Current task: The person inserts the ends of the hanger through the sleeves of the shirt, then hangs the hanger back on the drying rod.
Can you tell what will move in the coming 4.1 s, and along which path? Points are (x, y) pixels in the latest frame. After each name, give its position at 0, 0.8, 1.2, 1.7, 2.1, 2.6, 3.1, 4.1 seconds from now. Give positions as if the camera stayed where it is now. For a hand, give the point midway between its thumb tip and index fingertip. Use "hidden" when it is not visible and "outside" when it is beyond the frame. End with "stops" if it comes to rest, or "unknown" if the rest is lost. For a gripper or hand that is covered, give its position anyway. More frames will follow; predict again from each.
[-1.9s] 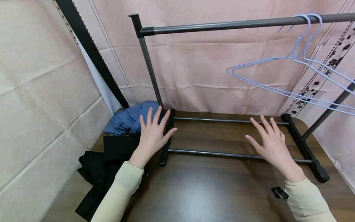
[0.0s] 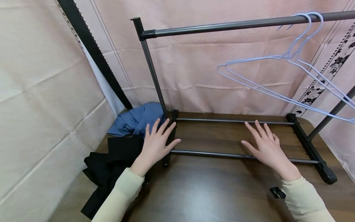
black shirt: (111, 166) (111, 166) (111, 166) (111, 166) (111, 166) (118, 181) (121, 184) (165, 173)
left hand: (175, 131) (136, 129) (114, 126) (109, 133) (117, 141) (121, 145) (125, 146) (163, 126)
right hand: (242, 132) (213, 125) (192, 126) (162, 136) (143, 153) (132, 169) (134, 169) (163, 148)

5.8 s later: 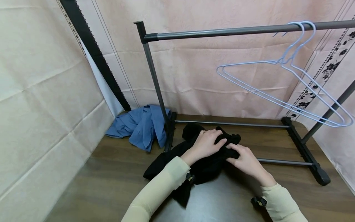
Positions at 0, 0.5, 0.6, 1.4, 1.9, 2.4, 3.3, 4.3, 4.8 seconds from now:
black shirt: (202, 165) (204, 160) (203, 160) (193, 168) (195, 170) (197, 171) (198, 169) (202, 145) (209, 147)
left hand: (224, 137) (211, 131) (207, 129) (185, 111) (183, 132) (189, 153) (189, 149) (176, 105) (155, 101)
right hand: (224, 154) (233, 145) (236, 141) (209, 150) (209, 151) (209, 154) (214, 153) (242, 110) (263, 111)

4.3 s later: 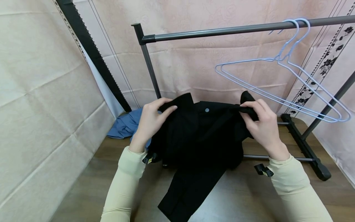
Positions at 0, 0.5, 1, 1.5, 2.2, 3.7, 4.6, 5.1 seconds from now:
black shirt: (201, 143) (208, 145) (214, 155) (216, 156) (218, 160) (221, 152) (215, 139) (211, 162)
left hand: (174, 105) (154, 102) (158, 133) (166, 161) (197, 147) (174, 127) (125, 110) (176, 122)
right hand: (240, 108) (261, 109) (263, 134) (264, 144) (239, 159) (269, 133) unknown

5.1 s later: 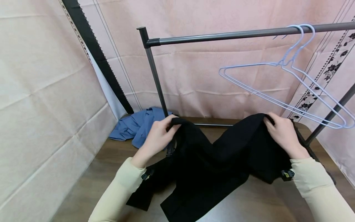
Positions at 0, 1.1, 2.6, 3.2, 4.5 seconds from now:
left hand: (179, 125) (183, 131) (186, 146) (181, 142) (160, 114)
right hand: (265, 117) (246, 132) (213, 178) (218, 172) (281, 114)

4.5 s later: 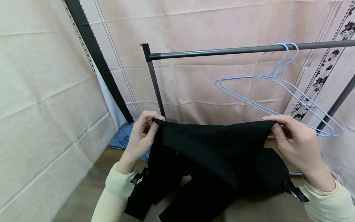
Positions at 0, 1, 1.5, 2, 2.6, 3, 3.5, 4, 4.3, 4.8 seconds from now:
black shirt: (211, 160) (211, 179) (210, 182) (210, 182) (209, 181) (208, 182) (208, 183) (206, 180) (205, 176) (205, 174)
left hand: (160, 120) (181, 142) (180, 154) (176, 139) (192, 146) (190, 158) (185, 157) (183, 146) (182, 137) (182, 132)
right hand: (268, 120) (237, 150) (238, 164) (237, 146) (216, 169) (213, 180) (223, 173) (233, 147) (237, 137) (235, 140)

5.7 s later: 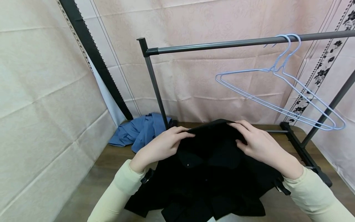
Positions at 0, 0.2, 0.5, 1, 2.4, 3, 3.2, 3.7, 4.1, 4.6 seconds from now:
left hand: (185, 138) (185, 133) (183, 131) (181, 130) (186, 128) (184, 130) (186, 130) (188, 129) (186, 129) (185, 131)
right hand: (231, 132) (233, 131) (235, 131) (237, 131) (233, 133) (235, 135) (233, 137) (237, 135) (262, 119) (312, 98)

